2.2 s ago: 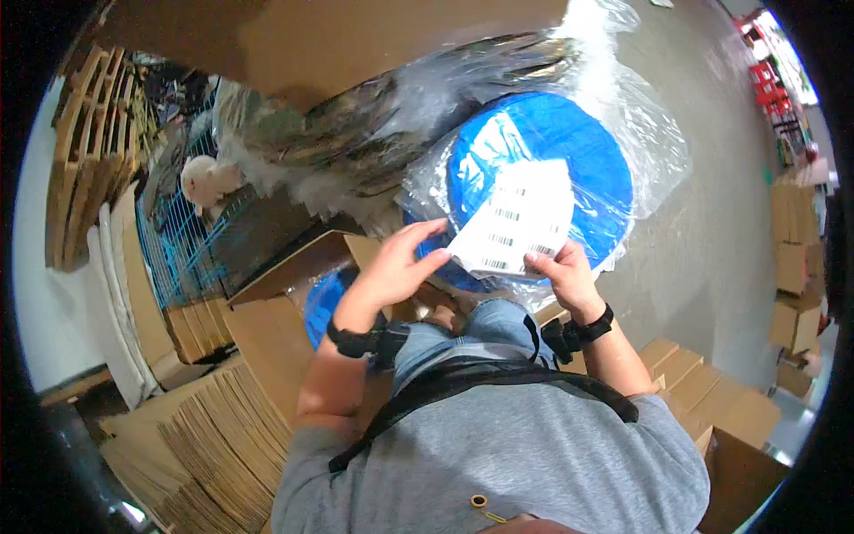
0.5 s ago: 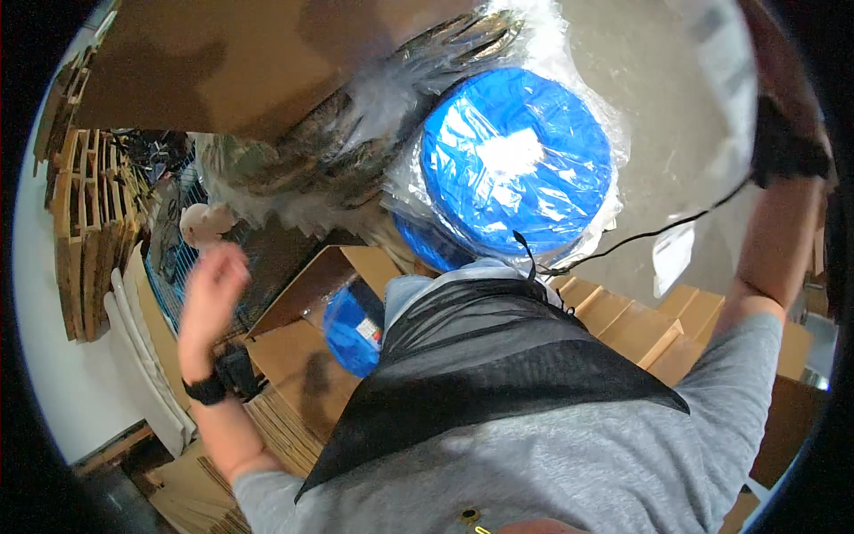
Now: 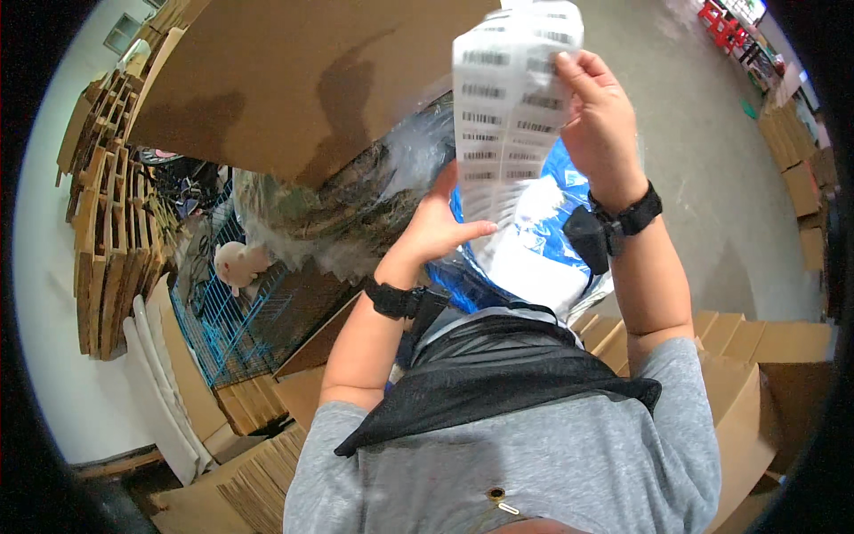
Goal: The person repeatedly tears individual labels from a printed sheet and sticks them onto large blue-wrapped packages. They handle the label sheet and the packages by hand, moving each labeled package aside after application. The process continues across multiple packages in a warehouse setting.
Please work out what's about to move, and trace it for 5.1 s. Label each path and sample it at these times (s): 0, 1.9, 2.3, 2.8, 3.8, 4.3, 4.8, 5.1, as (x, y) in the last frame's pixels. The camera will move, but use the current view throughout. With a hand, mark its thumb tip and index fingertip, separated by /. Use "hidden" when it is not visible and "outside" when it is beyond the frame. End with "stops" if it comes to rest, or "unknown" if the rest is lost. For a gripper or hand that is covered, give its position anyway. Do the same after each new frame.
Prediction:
long white barcode label sheet: (507, 127) (492, 239) (491, 217) (472, 222) (464, 223) (443, 212) (464, 220) (460, 235)
left hand: (490, 214)/(472, 162) (442, 220)/(414, 189) (482, 239)/(478, 223) (437, 220)/(449, 205) (445, 228)/(441, 226) (451, 233)/(441, 224) (421, 233)/(426, 219) (405, 223)/(411, 212)
right hand: (568, 58)/(554, 51) (530, 258)/(514, 235) (550, 176)/(558, 140) (520, 204)/(515, 171) (476, 242)/(475, 228) (479, 247)/(474, 229) (491, 235)/(480, 203) (486, 243)/(478, 234)

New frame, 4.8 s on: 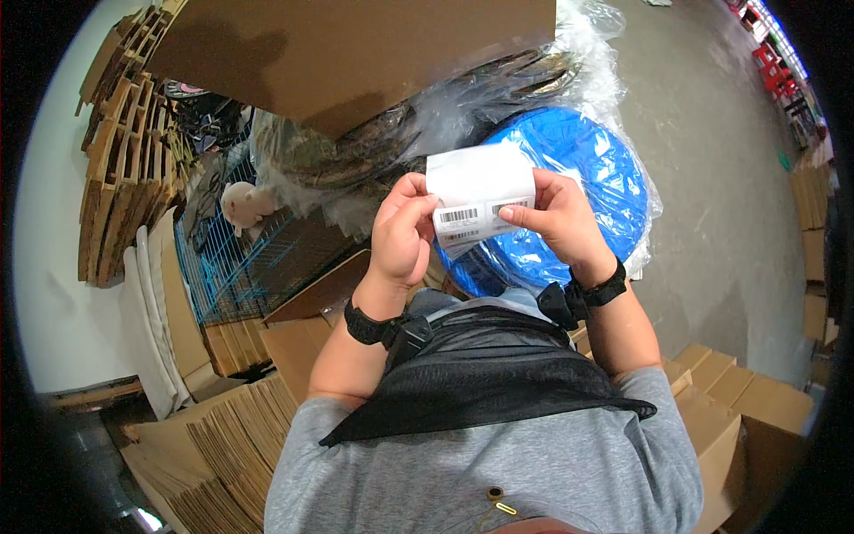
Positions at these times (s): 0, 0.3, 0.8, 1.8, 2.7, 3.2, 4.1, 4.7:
long white barcode label sheet: (478, 194) (470, 209) (479, 217) (559, 130) (650, 140) (628, 200) (573, 192) (455, 239)
left hand: (429, 199)/(437, 186) (414, 186)/(422, 176) (462, 215)/(461, 200) (509, 198)/(506, 147) (556, 221)/(567, 182) (499, 255)/(506, 241) (433, 204)/(429, 184) (395, 186)/(383, 142)
right hand: (503, 215)/(497, 179) (496, 223)/(489, 211) (493, 224)/(489, 218) (609, 113)/(604, 96) (723, 126)/(695, 102) (759, 158)/(746, 138) (722, 184)/(715, 170) (550, 208)/(552, 214)

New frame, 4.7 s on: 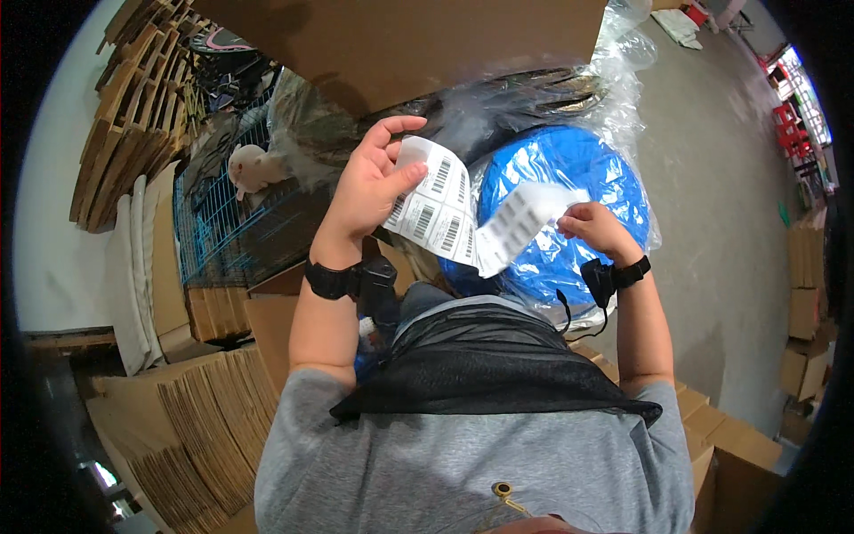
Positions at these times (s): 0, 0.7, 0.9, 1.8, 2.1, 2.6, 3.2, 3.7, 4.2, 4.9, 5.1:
long white barcode label sheet: (470, 234) (486, 204) (495, 209) (496, 181) (477, 202) (478, 212) (490, 230) (478, 233) (483, 241) (481, 237) (476, 234)
round blue plastic-wrapped package: (563, 211) (563, 211) (563, 211) (563, 211) (563, 211) (563, 211) (563, 211) (558, 218) (555, 222) (567, 237) (584, 241)
left hand: (427, 168)/(422, 124) (453, 207)/(459, 190) (470, 209)/(483, 200) (485, 220)/(488, 216) (467, 234)/(462, 218) (480, 242)/(474, 228) (480, 243)/(481, 230) (461, 233)/(465, 220) (466, 235)/(470, 226) (464, 227)/(468, 219) (457, 228)/(460, 220)
right hand: (561, 220)/(562, 226) (504, 210)/(495, 188) (513, 207)/(510, 181) (503, 219)/(504, 207) (485, 226)/(487, 222) (488, 239)/(490, 233) (510, 247)/(512, 241) (592, 276)/(613, 278) (604, 282)/(613, 292) (623, 310)/(614, 302) (615, 323)/(607, 315)

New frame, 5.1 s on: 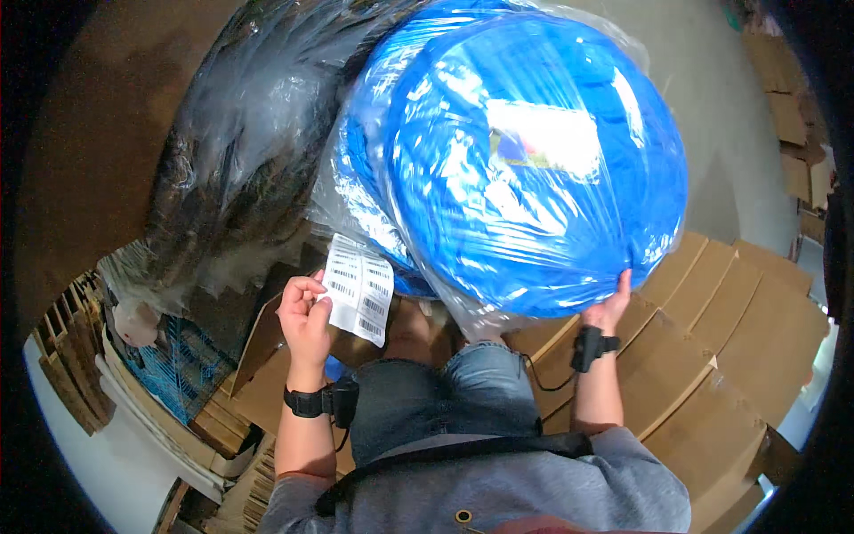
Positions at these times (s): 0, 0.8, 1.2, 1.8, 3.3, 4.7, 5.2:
long white barcode label sheet: (358, 288) (306, 307) (314, 288) (314, 273) (322, 275) (329, 266) (331, 263)
round blue plastic-wrapped package: (536, 160) (463, 146) stops
small white barcode sticker: hidden hidden hidden hidden (299, 297) (376, 111) (373, 119)
left hand: (326, 301)/(321, 289) (282, 337)/(272, 331) (331, 314)/(305, 299) (355, 312)/(334, 305) (354, 297)/(357, 298) (337, 297)/(332, 282) (338, 297)/(333, 283)
right hand: (624, 267)/(608, 252) (361, 291)/(359, 284) (339, 313)/(334, 293) (352, 291)/(355, 288) (352, 270)/(354, 261) (401, 95)/(407, 88) (398, 102)/(405, 90)

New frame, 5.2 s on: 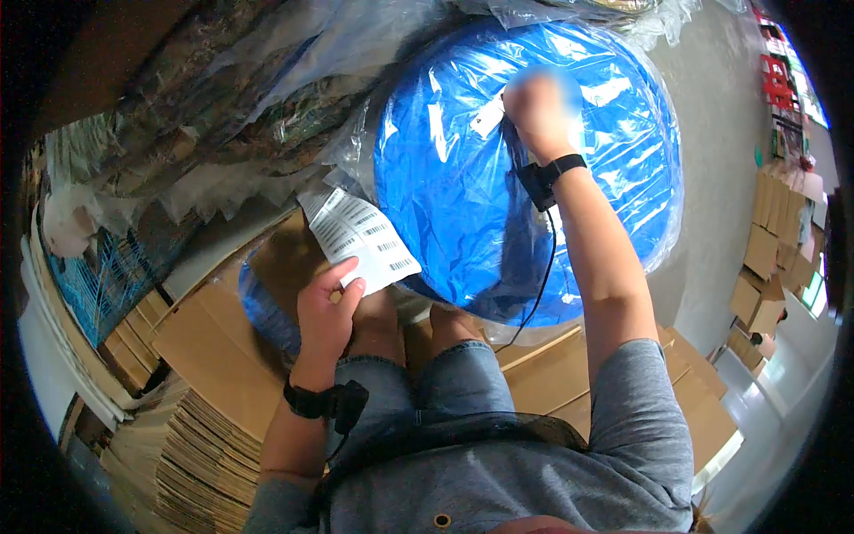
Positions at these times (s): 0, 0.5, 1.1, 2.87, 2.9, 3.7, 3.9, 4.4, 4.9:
long white barcode label sheet: (360, 238) (357, 240) (357, 240) (362, 243) (362, 243) (372, 261) (356, 296) (299, 412) (295, 532)
round blue plastic-wrapped package: (526, 167) (526, 167) (526, 167) (526, 167) (526, 167) (512, 152) (518, 157) (545, 183) (454, 356)
small white barcode sticker: (499, 103) (504, 101) (510, 98) (510, 98) (510, 98) (485, 81) (500, 83) (547, 168) (278, 489)
left hand: (358, 283)/(353, 262) (355, 285)/(351, 265) (354, 284)/(350, 263) (357, 291)/(352, 269) (356, 291)/(352, 269) (366, 308)/(360, 289) (345, 343)/(335, 324) (286, 474)/(268, 463) outside
right hand: (509, 94)/(524, 88) (504, 116)/(510, 85) (489, 131)/(530, 88) (460, 156)/(496, 111) (469, 168)/(504, 122) (604, 245)/(602, 241) (601, 253)/(595, 243) (645, 268)/(631, 252) (666, 478)/(636, 431)

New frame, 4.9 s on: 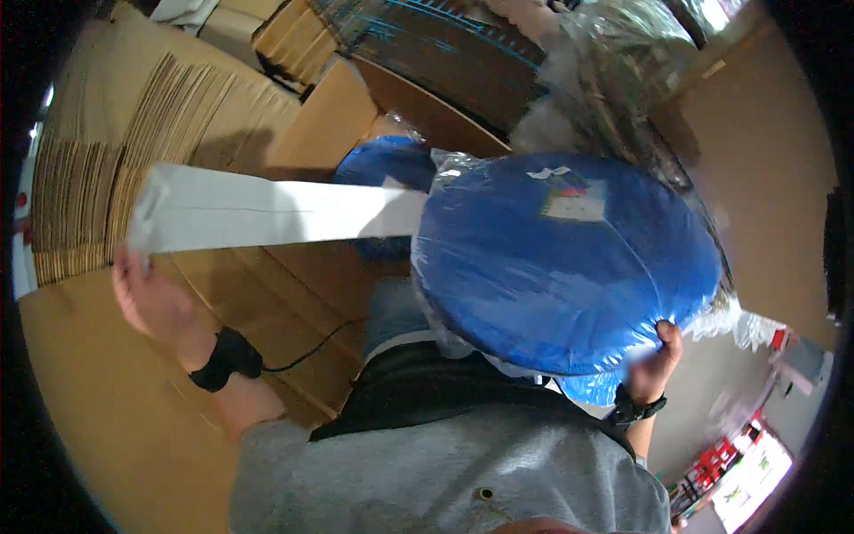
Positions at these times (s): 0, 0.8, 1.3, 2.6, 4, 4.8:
long white barcode label sheet: (267, 211) (219, 256) (243, 229) (681, 294) (669, 283) (651, 284)
round blue plastic-wrapped package: (566, 256) (379, 193) (406, 176) stops
round blue plastic-wrapped package: (587, 380) (587, 380) (587, 380) (624, 329) (599, 326) (649, 327)
small white barcode sticker: (559, 171) (412, 163) (337, 167) hidden hidden hidden
left hand: (136, 261)/(127, 250) (140, 338)/(134, 337) (179, 280)/(170, 274) (681, 292)/(688, 287) (672, 270)/(678, 269) (645, 283)/(652, 269)
right hand: (659, 326)/(650, 298) (382, 192)/(374, 191) (472, 200)/(484, 192) (570, 388)/(561, 394) (532, 337)/(535, 323) (647, 311)/(648, 301)

